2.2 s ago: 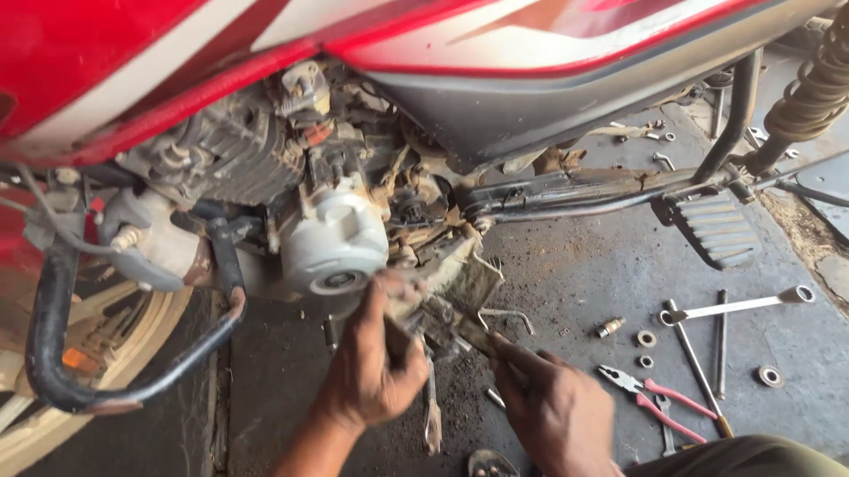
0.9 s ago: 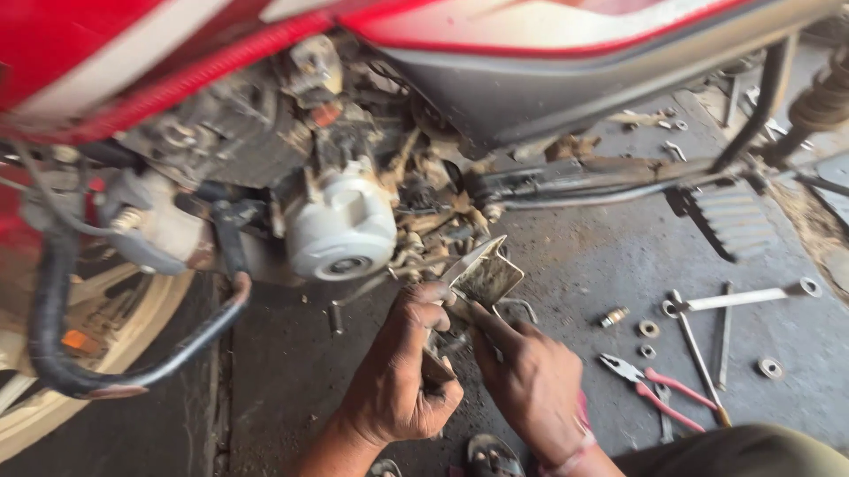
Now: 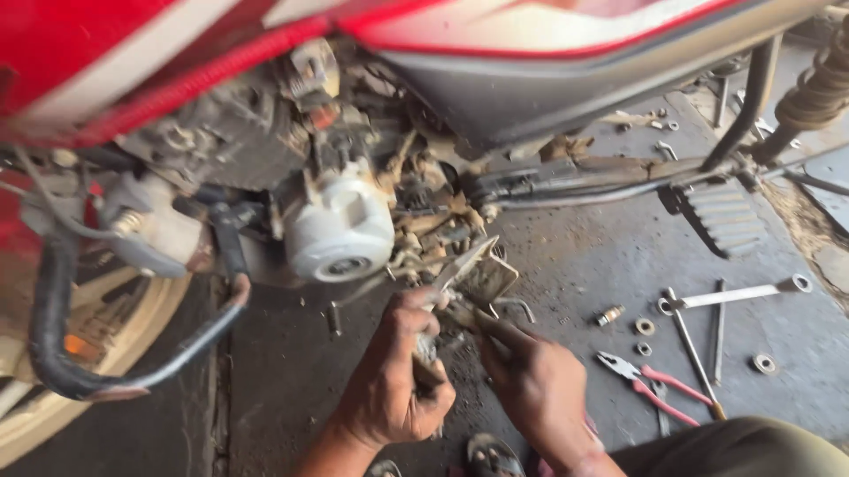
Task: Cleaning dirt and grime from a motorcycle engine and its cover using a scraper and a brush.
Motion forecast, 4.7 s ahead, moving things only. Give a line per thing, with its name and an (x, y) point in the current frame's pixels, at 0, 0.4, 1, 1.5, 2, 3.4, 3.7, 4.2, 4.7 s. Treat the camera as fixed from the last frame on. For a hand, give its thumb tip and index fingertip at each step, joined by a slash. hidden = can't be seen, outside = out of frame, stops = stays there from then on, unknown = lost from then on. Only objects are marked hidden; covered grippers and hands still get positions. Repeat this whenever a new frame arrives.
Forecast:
grimy metal sprocket cover: (451, 305) (435, 300) (444, 297) (451, 314) (462, 315) (470, 301) (465, 297) (433, 282) (431, 298)
flat metal scraper blade: (470, 318) (463, 316) (478, 309) (482, 325) (486, 324) (486, 303) (481, 301) (487, 313) (477, 355)
left hand: (438, 376)/(428, 324) (419, 361)/(416, 308) (424, 369)/(424, 326) (431, 380)/(433, 340) (432, 377)/(435, 335) (474, 393)/(467, 336) (456, 376)/(452, 322) (427, 313)/(419, 270) (453, 257)/(445, 213)
right hand: (477, 340)/(478, 315) (476, 349)/(470, 311) (491, 331)/(492, 318) (498, 335)/(499, 325) (499, 343)/(495, 320) (515, 343)/(487, 303) (517, 342)/(490, 307) (506, 333)/(498, 305) (478, 372)/(479, 357)

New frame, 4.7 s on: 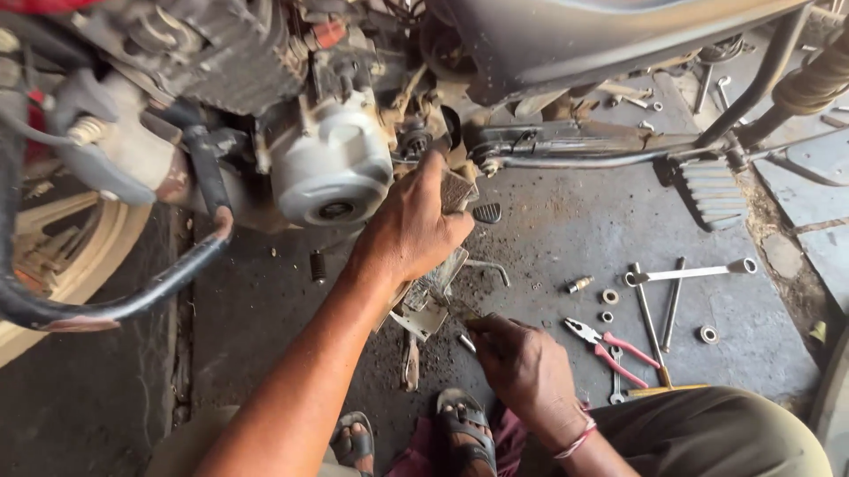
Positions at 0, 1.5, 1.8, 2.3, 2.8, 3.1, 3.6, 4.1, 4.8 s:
grimy metal sprocket cover: (432, 258) (446, 262) (445, 259) (436, 267) (460, 276) (455, 247) (435, 303) (441, 266) (450, 276)
flat metal scraper blade: (472, 321) (461, 305) (464, 300) (455, 306) (520, 261) (561, 233) (567, 260) (556, 269) (455, 288)
left hand: (460, 215)/(452, 168) (440, 257)/(434, 220) (439, 258)/(438, 215) (438, 259)/(434, 211) (469, 290)/(467, 228) (557, 334)/(572, 315) (532, 357)/(546, 340) (406, 297)/(405, 248) (421, 344)/(420, 310)
right hand: (473, 338)/(474, 323) (477, 337)/(448, 301) (474, 324)/(472, 300) (465, 315)/(452, 297) (478, 321)/(483, 309) (580, 273)/(577, 245) (601, 291)/(589, 264) (563, 293)/(557, 258) (477, 343)/(463, 290)

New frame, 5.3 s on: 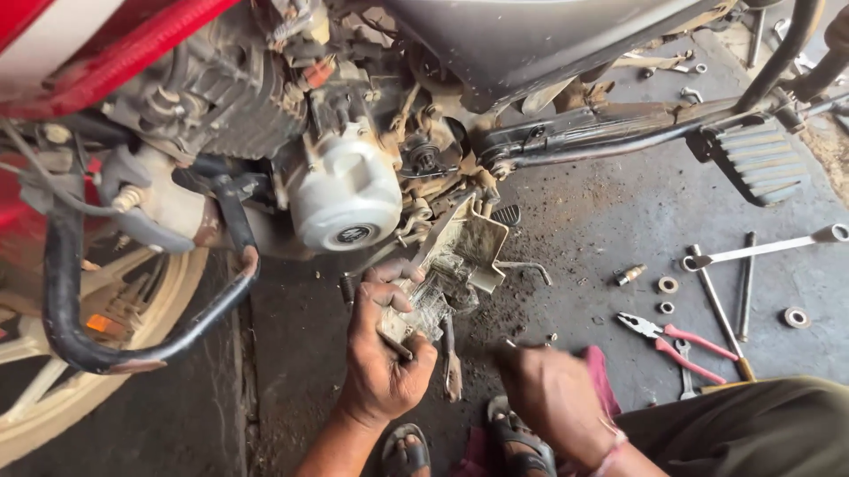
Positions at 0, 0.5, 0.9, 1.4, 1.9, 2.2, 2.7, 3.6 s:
grimy metal sprocket cover: (440, 274) (436, 278) (426, 276) (430, 280) (442, 293) (445, 293) (442, 285) (419, 284)
flat metal scraper blade: (496, 352) (459, 320) (436, 306) (438, 279) (458, 296) (464, 295) (458, 282) (438, 299)
left hand: (414, 339)/(407, 309) (412, 347)/(401, 318) (414, 351)/(401, 320) (413, 354)/(396, 327) (436, 369)/(418, 344) (452, 367)/(427, 340) (443, 361)/(413, 340) (427, 349)/(388, 317)
right hand: (511, 374)/(496, 354) (478, 352)/(454, 310) (463, 351)/(438, 298) (472, 341)/(447, 276) (473, 336)/(456, 287) (470, 359)/(467, 286) (472, 333)/(461, 285) (455, 338)/(449, 317)

